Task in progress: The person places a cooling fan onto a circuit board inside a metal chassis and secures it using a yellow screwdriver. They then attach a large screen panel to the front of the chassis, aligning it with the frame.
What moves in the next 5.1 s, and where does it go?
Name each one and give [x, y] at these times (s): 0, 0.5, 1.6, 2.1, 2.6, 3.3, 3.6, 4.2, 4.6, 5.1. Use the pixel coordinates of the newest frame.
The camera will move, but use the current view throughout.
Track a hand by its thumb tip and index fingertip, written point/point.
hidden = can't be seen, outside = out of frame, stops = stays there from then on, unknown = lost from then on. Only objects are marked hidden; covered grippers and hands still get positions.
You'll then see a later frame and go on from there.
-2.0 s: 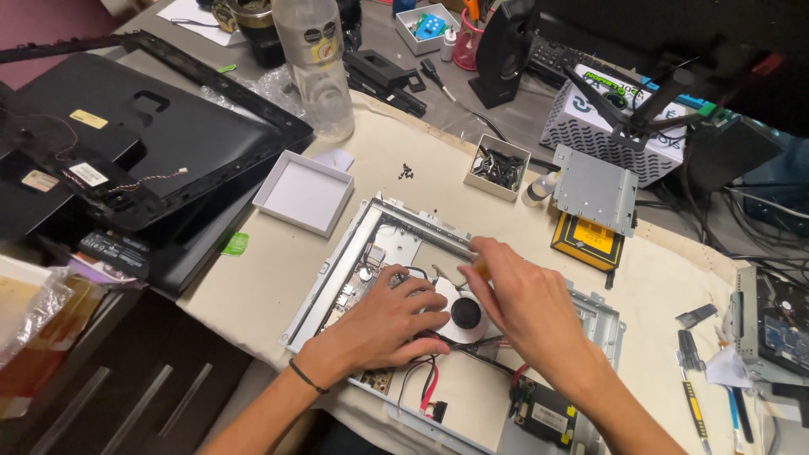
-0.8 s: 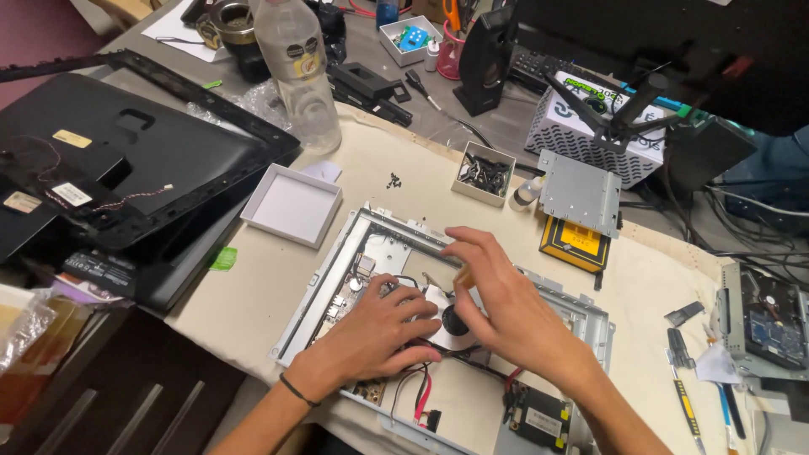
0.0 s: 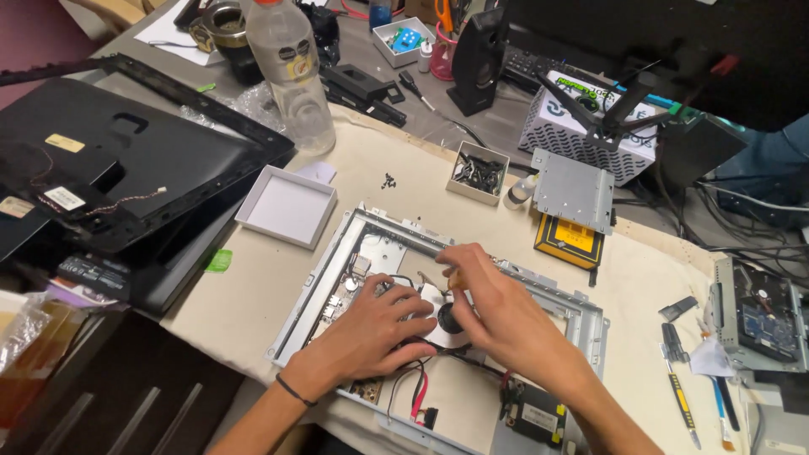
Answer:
yellow screwdriver: [455, 281] [466, 280] [463, 281] [460, 279] [463, 272] [458, 279] [466, 276] [420, 184] [404, 182] [488, 216]
right hand: [454, 294]/[439, 264] [459, 291]/[455, 261] [454, 292]/[448, 251] [454, 292]/[439, 257] [455, 284]/[450, 248] [441, 283]/[452, 249] [451, 284]/[464, 253] [415, 190]/[421, 179] [399, 187]/[404, 178] [486, 219]/[507, 207]

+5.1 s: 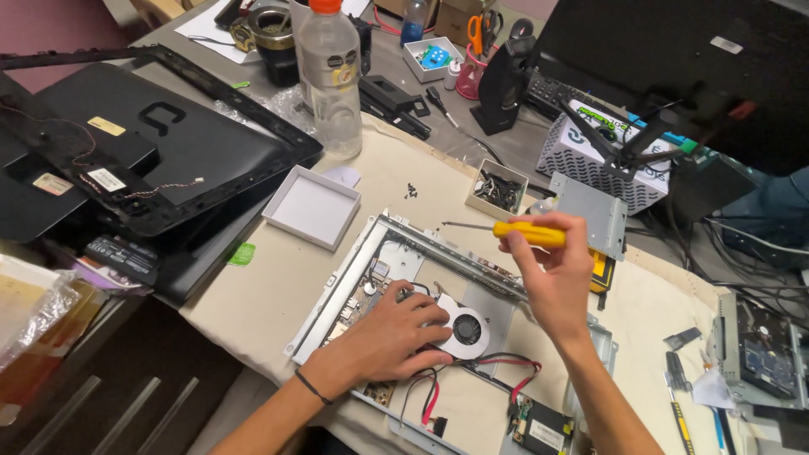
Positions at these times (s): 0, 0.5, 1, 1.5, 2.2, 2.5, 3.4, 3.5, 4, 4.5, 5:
yellow screwdriver: [516, 231] [561, 368] [543, 379] [539, 378] [536, 377] [530, 377] [533, 368] stops
right hand: [514, 234]/[534, 224] [557, 379]/[581, 357] [538, 392]/[559, 369] [535, 391]/[552, 367] [531, 390]/[547, 369] [526, 389]/[540, 367] [540, 376]/[564, 364] stops

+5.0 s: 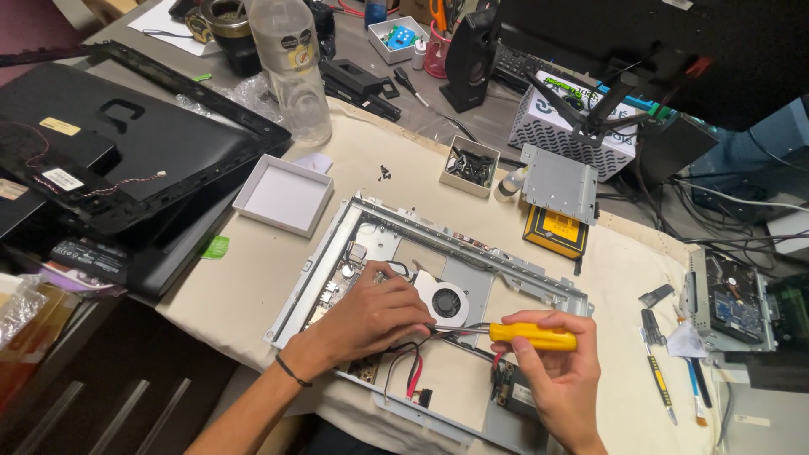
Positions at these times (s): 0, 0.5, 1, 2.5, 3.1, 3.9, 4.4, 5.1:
yellow screwdriver: [511, 334] [507, 336] [512, 337] [481, 320] stops
right hand: [519, 341]/[541, 324] [514, 345]/[536, 329] [509, 341]/[527, 321] [478, 337]/[476, 302] [474, 330]/[483, 304] [495, 332]/[478, 282] [484, 328]/[505, 312] [485, 335]/[506, 316]

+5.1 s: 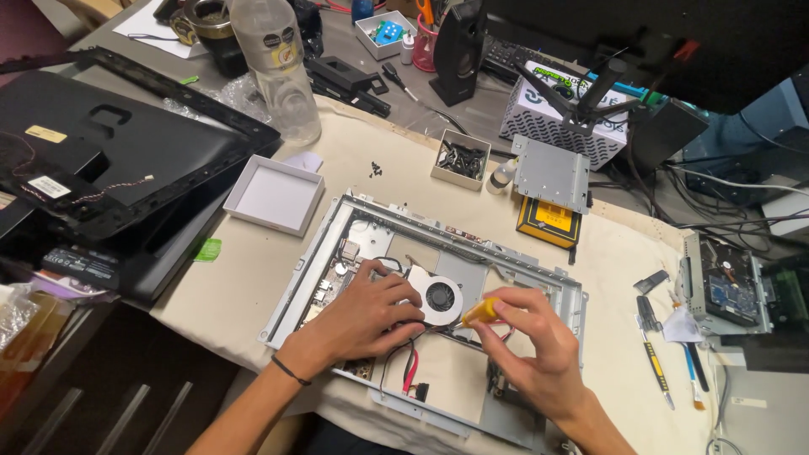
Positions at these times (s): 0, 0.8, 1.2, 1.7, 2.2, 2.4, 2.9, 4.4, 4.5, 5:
right hand: [478, 327]/[495, 307] [491, 328]/[501, 314] [484, 324]/[498, 310] [485, 328]/[488, 306] [485, 335]/[491, 311] [484, 329]/[497, 312] [480, 333]/[488, 309] [478, 332]/[490, 313] [481, 331]/[492, 309] [467, 341]/[481, 331]

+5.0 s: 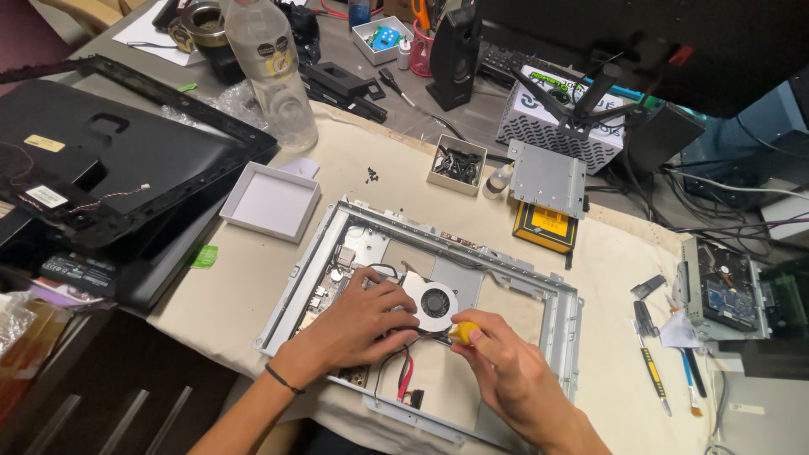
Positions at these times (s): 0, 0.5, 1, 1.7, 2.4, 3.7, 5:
yellow screwdriver: [464, 332] [469, 329] [476, 326] [477, 214] [416, 164] [433, 176] [571, 297]
left hand: [417, 334]/[413, 329] [416, 334]/[413, 329] [417, 334]/[415, 328] [419, 330]/[413, 326] [418, 327]/[411, 323] [417, 328]/[413, 323] [396, 286]/[399, 283]
right hand: [460, 346]/[473, 337] [464, 342]/[483, 333] [466, 339]/[495, 329] [469, 215]/[480, 200] [413, 162]/[417, 157] [429, 178]/[433, 168] [591, 297]/[587, 290]

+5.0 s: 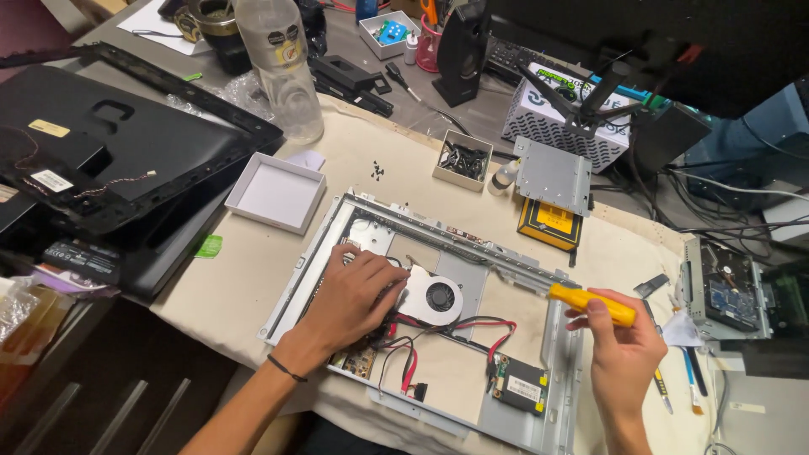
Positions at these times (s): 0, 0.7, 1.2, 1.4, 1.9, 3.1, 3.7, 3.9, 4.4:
yellow screwdriver: [575, 298] [441, 179] [443, 190] [449, 195] [453, 202] stops
left hand: [401, 284]/[404, 281] [409, 297]/[413, 286] [412, 298]/[411, 289] [410, 297]/[410, 288] [373, 255]/[374, 228] [367, 243]/[362, 253] [545, 341]/[538, 326] [563, 371]/[557, 354] [549, 385]/[538, 373]
right hand: [596, 299]/[592, 292] [443, 191]/[452, 169] [446, 204]/[453, 187] [461, 209]/[464, 193] [541, 272]/[538, 269] outside outside outside outside

